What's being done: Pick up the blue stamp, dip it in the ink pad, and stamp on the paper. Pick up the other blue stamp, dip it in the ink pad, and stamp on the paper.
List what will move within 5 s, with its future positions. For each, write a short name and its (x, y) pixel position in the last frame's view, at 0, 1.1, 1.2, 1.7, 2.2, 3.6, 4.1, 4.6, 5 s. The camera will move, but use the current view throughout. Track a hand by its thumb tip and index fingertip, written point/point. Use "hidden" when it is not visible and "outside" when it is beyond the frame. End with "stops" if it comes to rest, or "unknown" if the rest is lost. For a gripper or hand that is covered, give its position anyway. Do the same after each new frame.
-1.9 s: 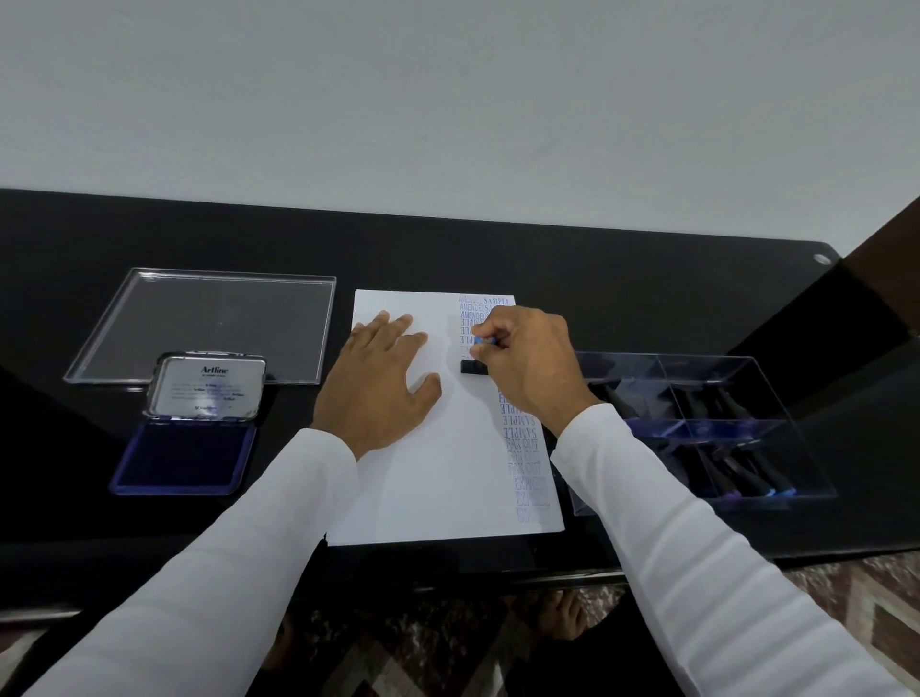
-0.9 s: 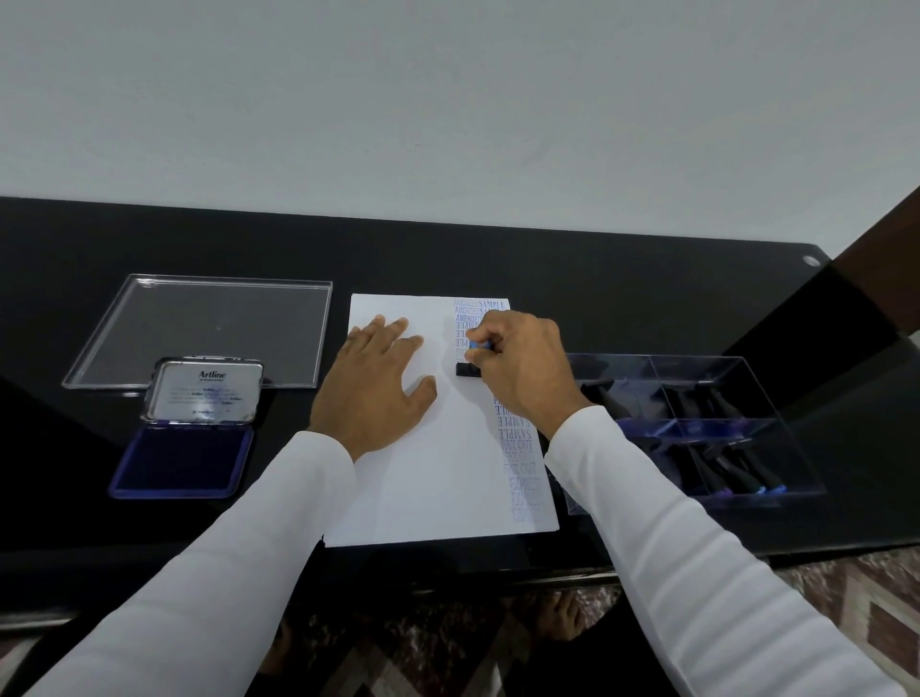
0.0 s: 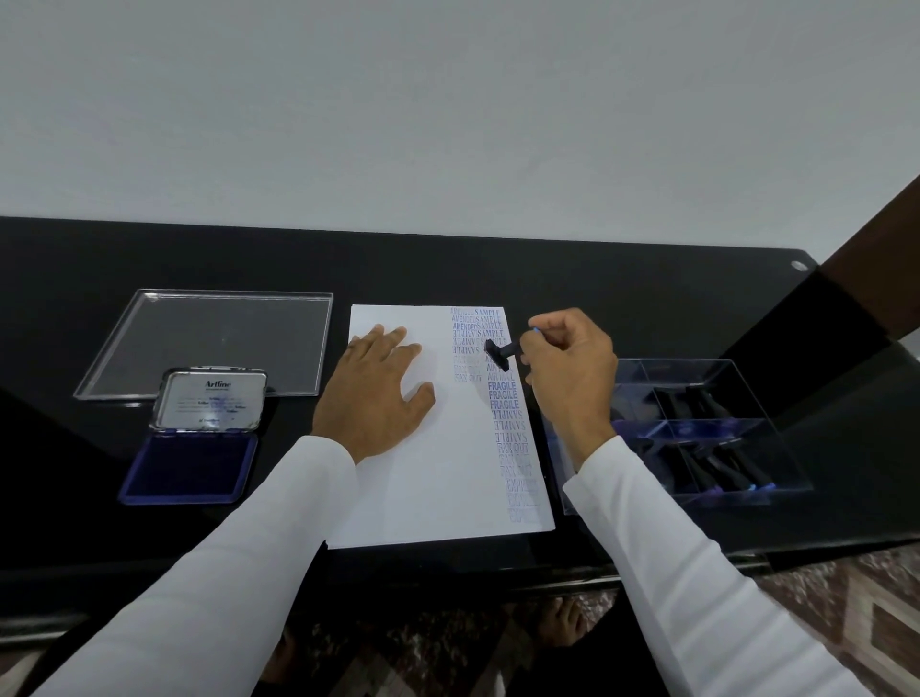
black rubber stamp with blue tip: (510, 349) (541, 362) (564, 366) (570, 398) (573, 402) (588, 418) stops
black rubber stamp with blue tip: hidden hidden hidden hidden hidden hidden (622, 467) (626, 458) (603, 418)
left hand: (427, 379)/(415, 341) (482, 393)/(466, 346) (509, 402)/(490, 352) (537, 429)/(523, 387) (539, 428)/(521, 388) (536, 429)/(517, 390) (536, 429)/(519, 391) (537, 428)/(519, 391) (525, 426)/(508, 380)
right hand: (531, 335)/(530, 326) (567, 352)/(566, 342) (589, 359)/(589, 345) (589, 401)/(593, 391) (597, 402)/(596, 399) (619, 460)/(626, 453) (635, 463)/(629, 431) (636, 450)/(629, 419) (606, 422)/(607, 394)

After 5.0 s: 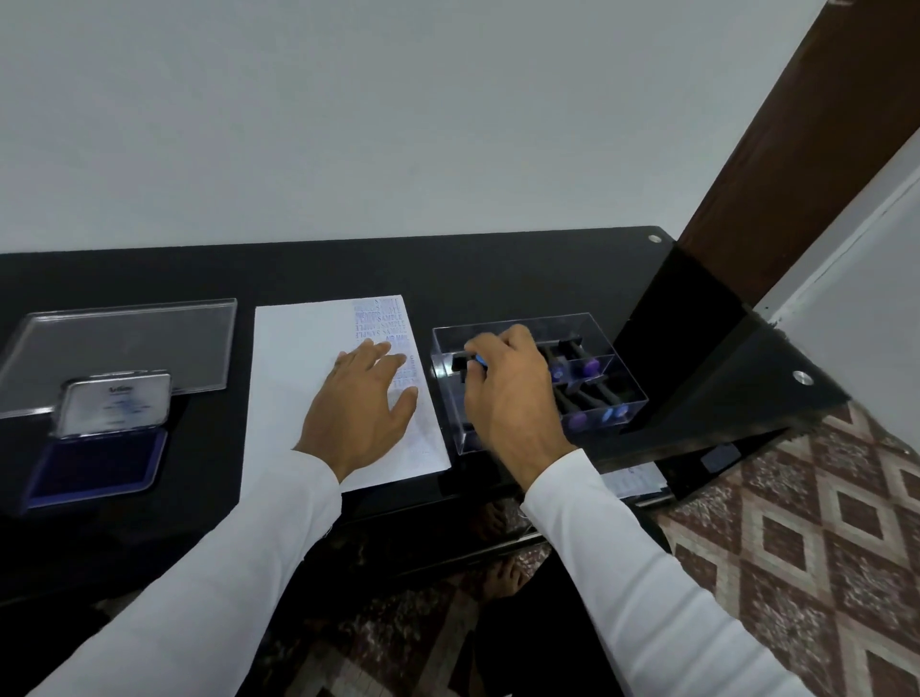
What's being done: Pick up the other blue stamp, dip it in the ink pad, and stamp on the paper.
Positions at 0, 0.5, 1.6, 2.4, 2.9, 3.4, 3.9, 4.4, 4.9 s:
black rubber stamp with blue tip: (469, 362) (281, 384) (40, 450) (60, 456) (56, 458) (59, 458) stops
left hand: (414, 384)/(400, 350) (225, 424)/(203, 383) (29, 507)/outside (30, 512)/(10, 473) (34, 509)/(8, 470) stops
right hand: (470, 364)/(470, 343) (277, 373)/(278, 348) (37, 451)/(32, 421) (52, 456)/(44, 431) (44, 444)/(46, 429) (57, 456)/(50, 437) (50, 446)/(49, 425) (56, 452)/(48, 432) (64, 462)/(54, 444)

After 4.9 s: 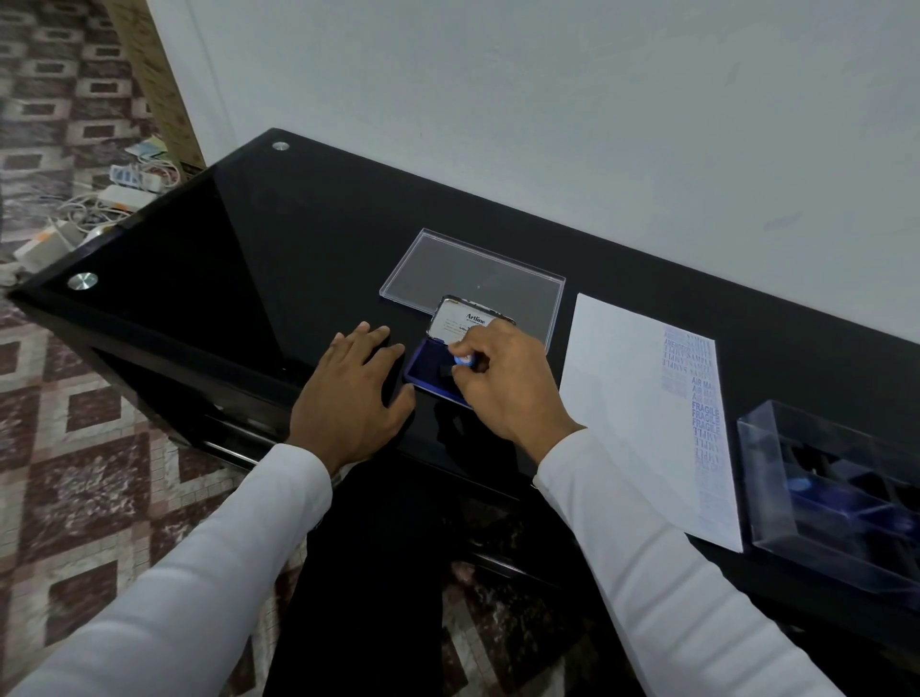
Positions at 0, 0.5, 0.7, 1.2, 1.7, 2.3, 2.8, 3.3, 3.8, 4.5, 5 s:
black rubber stamp with blue tip: (456, 365) (455, 360) (457, 363) (455, 359) (457, 363) (455, 360) (456, 360) (456, 361) (456, 359) (613, 389) (713, 396)
left hand: (410, 383)/(398, 342) (409, 383)/(396, 344) (409, 384)/(397, 344) (409, 383)/(398, 342) (410, 383)/(397, 343) (410, 383)/(398, 342) (410, 383)/(397, 342) (411, 383)/(398, 341) (410, 381)/(399, 340) (570, 395)/(559, 349) (644, 405)/(633, 363)
right hand: (459, 366)/(454, 348) (461, 350)/(456, 329) (459, 359)/(457, 341) (463, 348)/(457, 330) (460, 361)/(456, 344) (461, 356)/(459, 333) (459, 354)/(458, 330) (459, 358)/(456, 335) (461, 354)/(458, 329) (625, 381)/(623, 358) (728, 391)/(724, 371)

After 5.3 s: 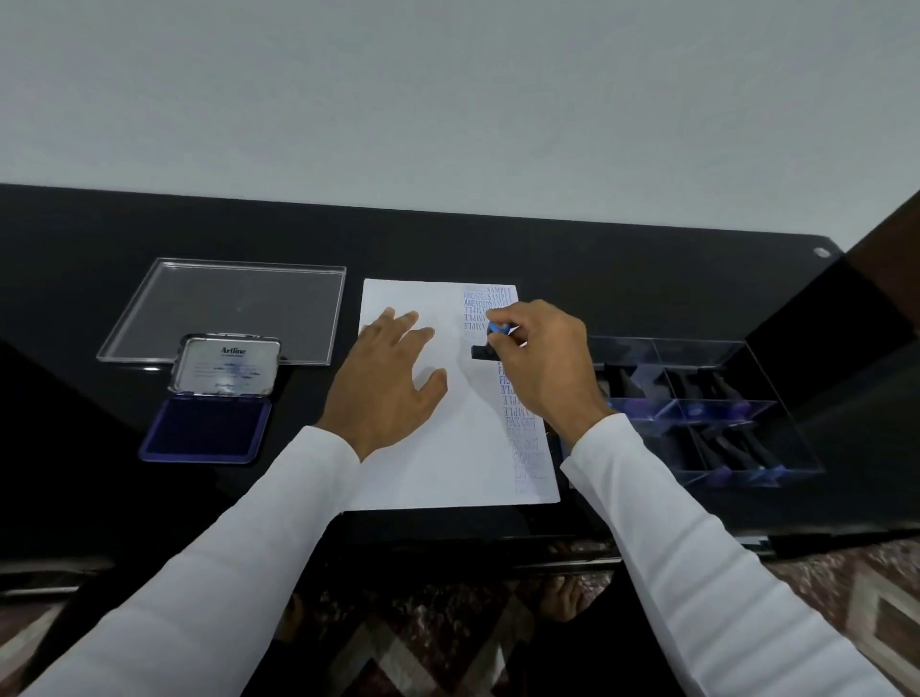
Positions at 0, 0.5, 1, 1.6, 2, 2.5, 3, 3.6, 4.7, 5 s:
right hand: (498, 332)/(492, 315) (485, 332)/(482, 313) (482, 336)/(479, 316) (484, 340)/(481, 322) (485, 336)/(481, 323) (484, 341)/(483, 334) (483, 335)/(482, 314) stops

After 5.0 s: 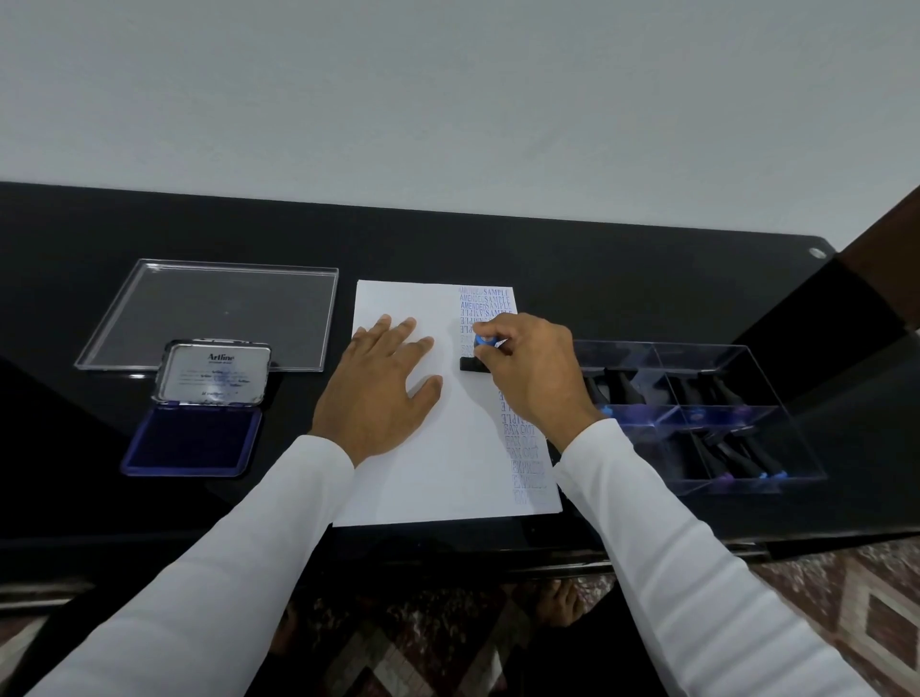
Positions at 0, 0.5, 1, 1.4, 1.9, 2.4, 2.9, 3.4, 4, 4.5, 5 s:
black rubber stamp with blue tip: (480, 354) (496, 332) (513, 330) (512, 331) (514, 332) (517, 331) (443, 345) (244, 399) (148, 429) (158, 431) (165, 432)
left hand: (438, 372)/(427, 331) (437, 372)/(427, 333) (437, 372)/(427, 332) (435, 371)/(427, 333) (435, 371)/(427, 332) (437, 371)/(427, 333) (386, 378)/(371, 332) (194, 448)/(169, 396) (125, 490)/(108, 428) stops
right hand: (481, 342)/(479, 325) (515, 320)/(512, 307) (532, 312)/(532, 305) (533, 315)/(530, 307) (535, 315)/(534, 308) (541, 314)/(540, 305) (465, 330)/(460, 308) (262, 384)/(247, 362) (154, 419)/(151, 390) (155, 423)/(156, 394) (159, 430)/(163, 406)

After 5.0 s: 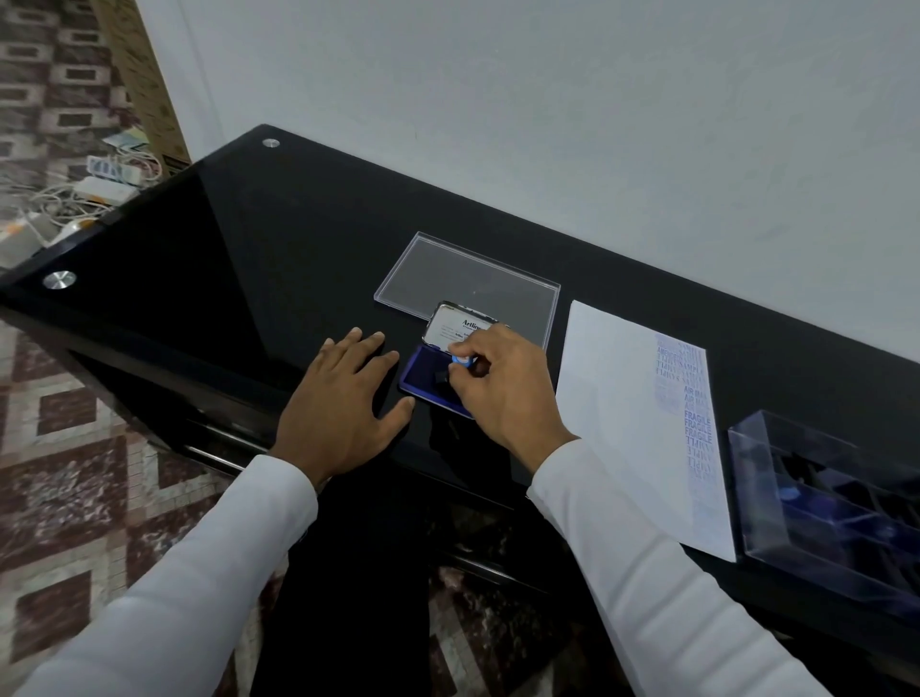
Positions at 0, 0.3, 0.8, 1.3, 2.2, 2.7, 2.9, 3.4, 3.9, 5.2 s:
black rubber stamp with blue tip: (454, 366) (450, 364) (451, 366) (452, 368) (452, 368) (452, 369) (452, 368) (452, 367) (451, 366) (712, 418)
left hand: (409, 398)/(391, 352) (408, 399)/(390, 355) (409, 398)/(392, 353) (408, 397)/(390, 353) (408, 398)/(390, 353) (408, 398)/(390, 352) (409, 398)/(391, 352) (410, 397)/(391, 351) (411, 397)/(391, 349) (654, 425)/(643, 376)
right hand: (455, 364)/(456, 347) (452, 352)/(456, 330) (455, 358)/(457, 341) (456, 363)/(458, 346) (455, 362)/(459, 345) (456, 364)/(461, 350) (456, 361)/(459, 347) (455, 359)/(458, 337) (454, 359)/(458, 336) (720, 407)/(723, 391)

